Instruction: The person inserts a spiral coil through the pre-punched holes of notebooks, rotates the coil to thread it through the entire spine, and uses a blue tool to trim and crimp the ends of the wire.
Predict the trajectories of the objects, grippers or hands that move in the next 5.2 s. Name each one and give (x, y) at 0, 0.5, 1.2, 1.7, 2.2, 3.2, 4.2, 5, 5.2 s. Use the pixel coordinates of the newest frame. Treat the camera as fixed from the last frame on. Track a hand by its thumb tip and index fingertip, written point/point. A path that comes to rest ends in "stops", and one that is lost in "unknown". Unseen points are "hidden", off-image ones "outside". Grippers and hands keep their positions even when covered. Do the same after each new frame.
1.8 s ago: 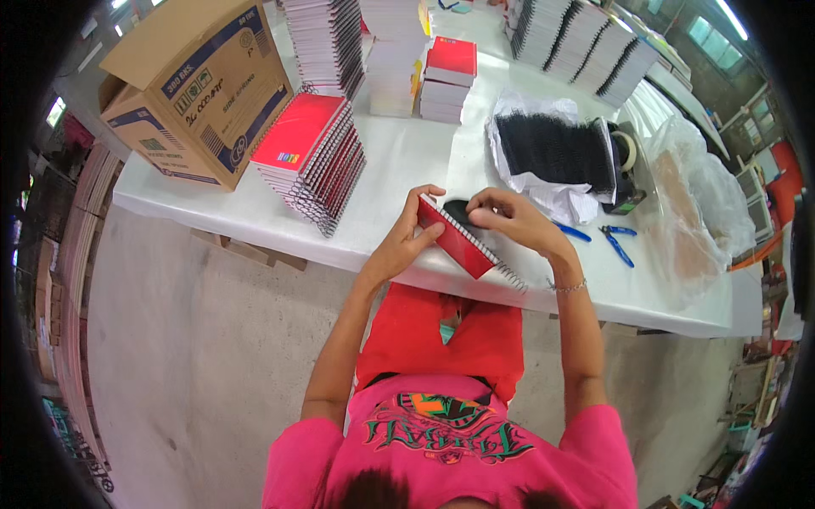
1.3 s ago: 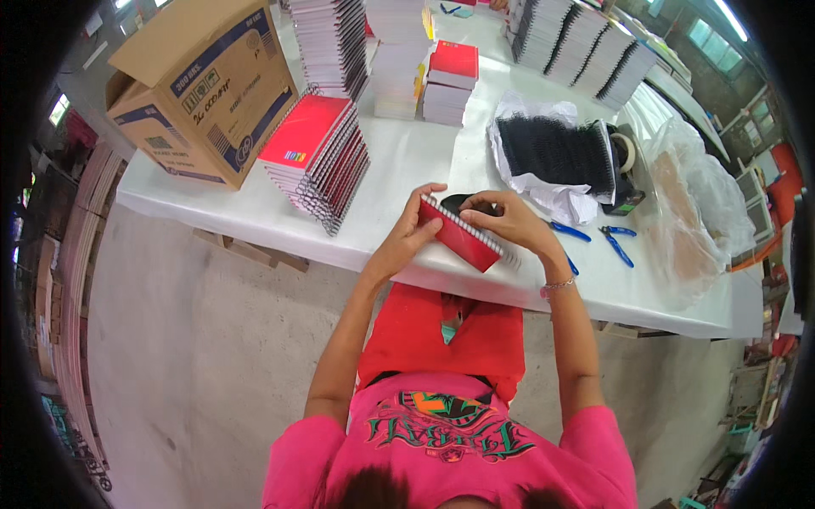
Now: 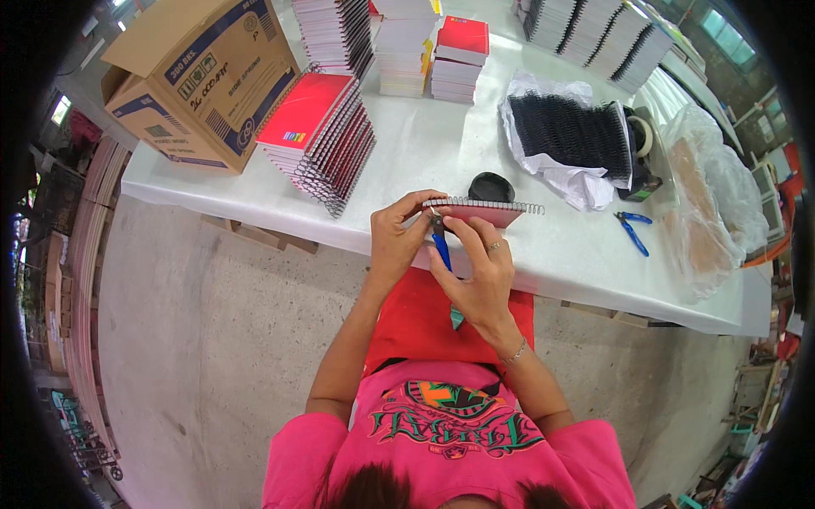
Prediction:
red notebook: (474, 215) (483, 215) (370, 60) (282, 89) (315, 112) (303, 109) stops
red notebook: (463, 36) (463, 36) (463, 36) (463, 36) (463, 36) (483, 102) (457, 203) stops
black rounded pad: (492, 190) (492, 190) (457, 206) (543, 197) stops
large blue-handled pliers: (442, 243) (457, 257) (584, 222) stops
black spiral coil: (484, 204) (485, 200) (387, 15) (309, 78) (336, 112) (328, 115) stops
black spiral coil: hidden hidden hidden hidden hidden hidden hidden (567, 187) (545, 209)
left hand: (430, 211)/(442, 194) (433, 211)/(442, 193) (327, 48)/(321, 35) (312, 31)/(337, 32) (349, 66)/(368, 77) (445, 118)/(470, 85) (495, 227)/(470, 195) (503, 212)/(469, 187) (501, 212)/(469, 189)
right hand: (437, 252)/(452, 220) (459, 232)/(447, 233) (454, 205)/(446, 186) (564, 171)/(555, 160) (517, 77)/(510, 69) (505, 118)/(499, 101) (587, 116)/(587, 112) (551, 189)/(541, 173) (530, 209)/(530, 197)

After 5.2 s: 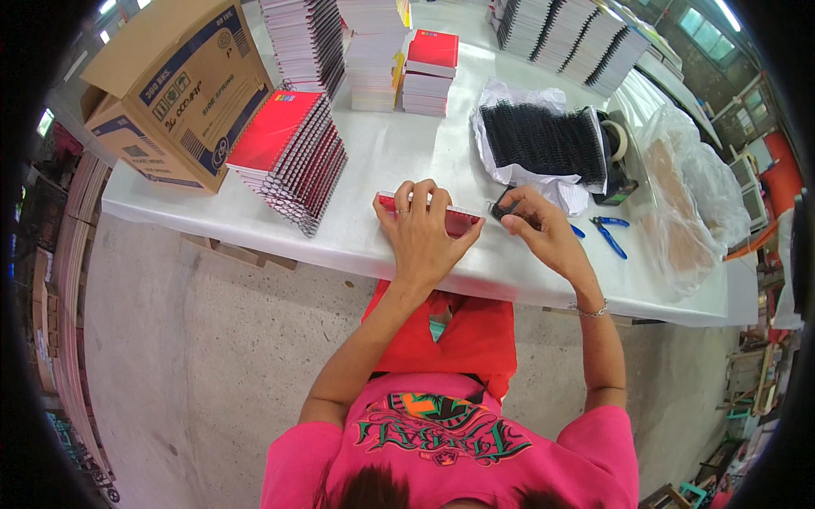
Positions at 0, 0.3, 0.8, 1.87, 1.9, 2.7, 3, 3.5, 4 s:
red notebook: (433, 214) (432, 214) (433, 216) (421, 227) (421, 227) (433, 228) (438, 227) (445, 230) (448, 235)
black rounded pad: (512, 207) (512, 207) (512, 207) (500, 218) (501, 222) (494, 223) (487, 223) (501, 201) (471, 209)
black spiral coil: (520, 220) (499, 222) (492, 212) (493, 262) (495, 265) (496, 258) (494, 257) (490, 255) (483, 248)
left hand: (476, 225)/(443, 203) (474, 223)/(445, 203) (460, 218)/(443, 200) (436, 237)/(399, 191) (437, 238)/(400, 190) (440, 235)/(406, 172) (446, 237)/(416, 172) (448, 239)/(429, 179) (443, 228)/(435, 183)
right hand: (505, 221)/(505, 209) (495, 228)/(493, 219) (489, 215)/(494, 207) (527, 231)/(519, 228) (538, 232)/(521, 230) (500, 236)/(503, 221) (495, 238)/(500, 222) (512, 223)/(516, 210) (478, 220)/(486, 215)

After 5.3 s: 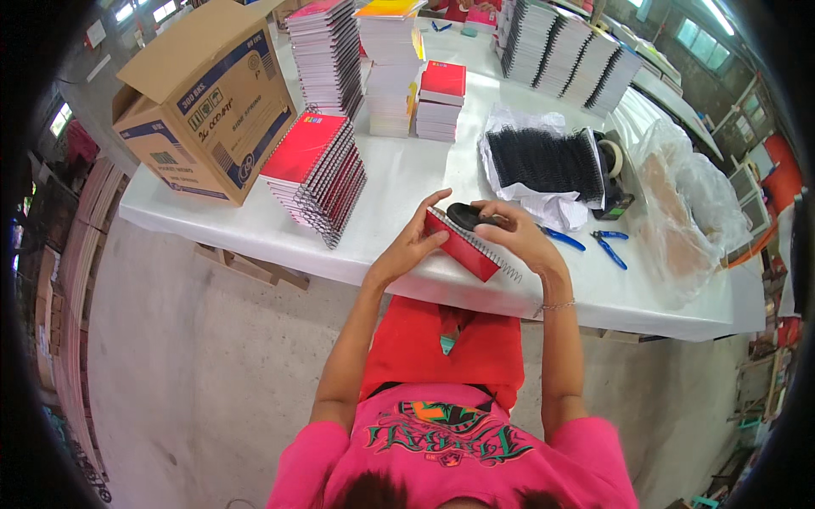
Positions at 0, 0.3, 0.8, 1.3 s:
black rounded pad: (467, 218) (487, 207) (493, 210) (493, 210)
large blue-handled pliers: (560, 238) (560, 238) (569, 237) (488, 236)
black spiral coil: (476, 242) (476, 221) (469, 213) (473, 221)
left hand: (447, 232)/(445, 185) (447, 229)/(443, 205) (445, 228)/(442, 215) (435, 226)/(431, 224)
right hand: (477, 225)/(482, 220) (496, 218)/(509, 200) (560, 243)/(578, 229) (458, 257)/(476, 230)

